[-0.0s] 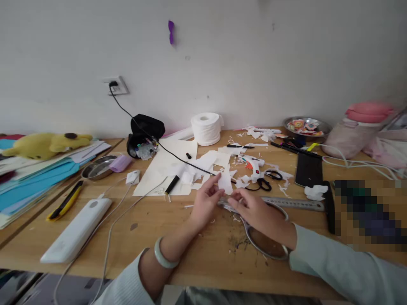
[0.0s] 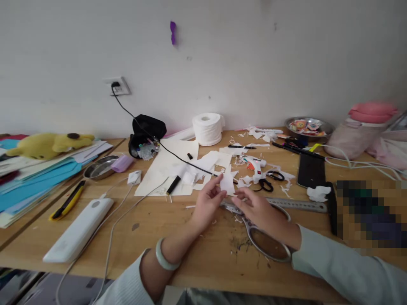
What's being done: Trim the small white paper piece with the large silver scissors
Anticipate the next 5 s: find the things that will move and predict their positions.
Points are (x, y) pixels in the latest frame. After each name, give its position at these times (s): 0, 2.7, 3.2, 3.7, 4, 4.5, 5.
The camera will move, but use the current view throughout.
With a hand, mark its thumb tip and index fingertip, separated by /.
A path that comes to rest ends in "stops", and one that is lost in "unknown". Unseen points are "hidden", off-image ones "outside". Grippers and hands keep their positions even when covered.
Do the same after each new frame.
large silver scissors: (246, 220) (251, 185) (250, 186) (253, 187) stops
small white paper piece: (227, 185) (230, 135) (230, 137) (234, 140) stops
left hand: (228, 192)/(224, 176) (232, 147)/(230, 128) (234, 148)/(228, 126) (238, 152)/(232, 130) stops
right hand: (233, 200)/(232, 197) (247, 211)/(238, 196) (245, 211)/(237, 199) (247, 221)/(237, 195) (249, 223)/(237, 197) (256, 216)/(237, 197) (260, 218)/(238, 197)

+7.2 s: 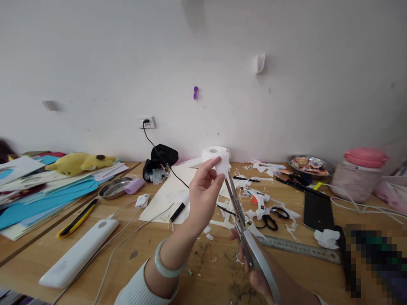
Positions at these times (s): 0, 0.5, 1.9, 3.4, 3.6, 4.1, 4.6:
large silver scissors: (244, 229) hidden (249, 224) (251, 221) (252, 220) stops
small white paper piece: (222, 166) (233, 171) (234, 173) (238, 178) (238, 178) (240, 179) (241, 181)
left hand: (224, 174)/(220, 158) (233, 182)/(233, 165) (238, 186)/(234, 165) (240, 189)/(238, 167) (241, 191)/(239, 168) stops

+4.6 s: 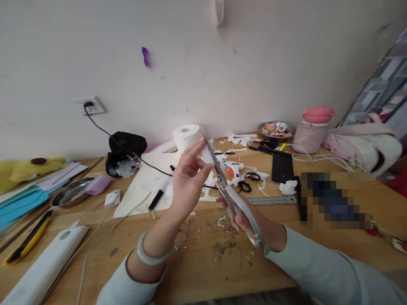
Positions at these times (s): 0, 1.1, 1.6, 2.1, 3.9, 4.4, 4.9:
large silver scissors: (226, 187) (218, 195) hidden hidden hidden (224, 189) (224, 189)
small white paper piece: (208, 153) (192, 145) (195, 148) (194, 147) (180, 143) (179, 145) (182, 146)
left hand: (213, 164)/(206, 142) (197, 155)/(188, 134) (197, 154)/(194, 139) (197, 155)/(193, 136) (183, 151)/(177, 134) (185, 148)/(178, 133) (190, 151)/(179, 143)
right hand: (239, 216)/(217, 202) (222, 227)/(210, 207) unknown

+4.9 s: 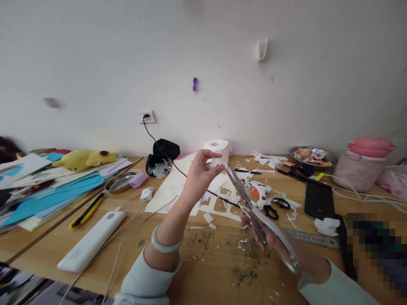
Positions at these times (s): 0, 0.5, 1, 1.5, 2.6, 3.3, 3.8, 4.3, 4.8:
large silver scissors: (250, 209) (251, 208) (251, 209) (251, 211) (250, 217) (248, 219) stops
small white paper piece: (219, 161) (224, 162) (220, 164) (222, 175) (221, 181) stops
left hand: (225, 166)/(216, 158) (220, 164)/(224, 160) (225, 171)/(224, 158) (231, 186)/(234, 169) (228, 195)/(235, 176) (227, 195)/(232, 179) stops
right hand: (270, 237)/(242, 223) (270, 232)/(241, 218) (270, 236)/(242, 223) (270, 240)/(240, 226) (273, 247)/(241, 233) (254, 241)/(240, 235) (255, 230)/(240, 233) (258, 236)/(241, 234) (256, 239)/(239, 235)

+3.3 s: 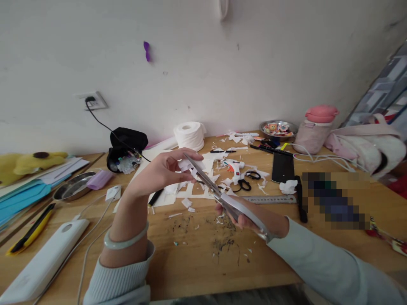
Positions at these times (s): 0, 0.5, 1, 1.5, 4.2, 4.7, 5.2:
large silver scissors: (221, 197) (222, 197) (221, 197) (221, 197) hidden hidden (224, 205)
small white paper piece: (186, 165) (186, 165) (185, 165) (185, 166) (193, 180) stops
left hand: (196, 178)/(201, 161) (196, 178)/(202, 161) (196, 179)/(201, 161) (195, 179)/(201, 163) (193, 181)/(196, 174) (196, 184)/(192, 173) (197, 189)/(188, 174)
right hand: (226, 216)/(215, 212) (226, 206)/(214, 211) (229, 210)/(215, 212) (228, 214)/(214, 213) unknown

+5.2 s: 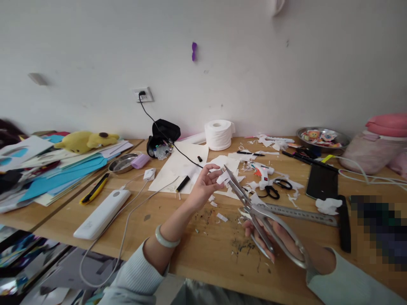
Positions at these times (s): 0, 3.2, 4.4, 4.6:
large silver scissors: (249, 208) (258, 202) (261, 201) (262, 201)
small white paper piece: (222, 178) (237, 155) (241, 162) (241, 162)
left hand: (225, 185)/(218, 170) (241, 160)/(240, 149) (247, 169)/(246, 154) (247, 170)/(247, 154)
right hand: (271, 221)/(242, 227) (270, 225)/(247, 212) stops

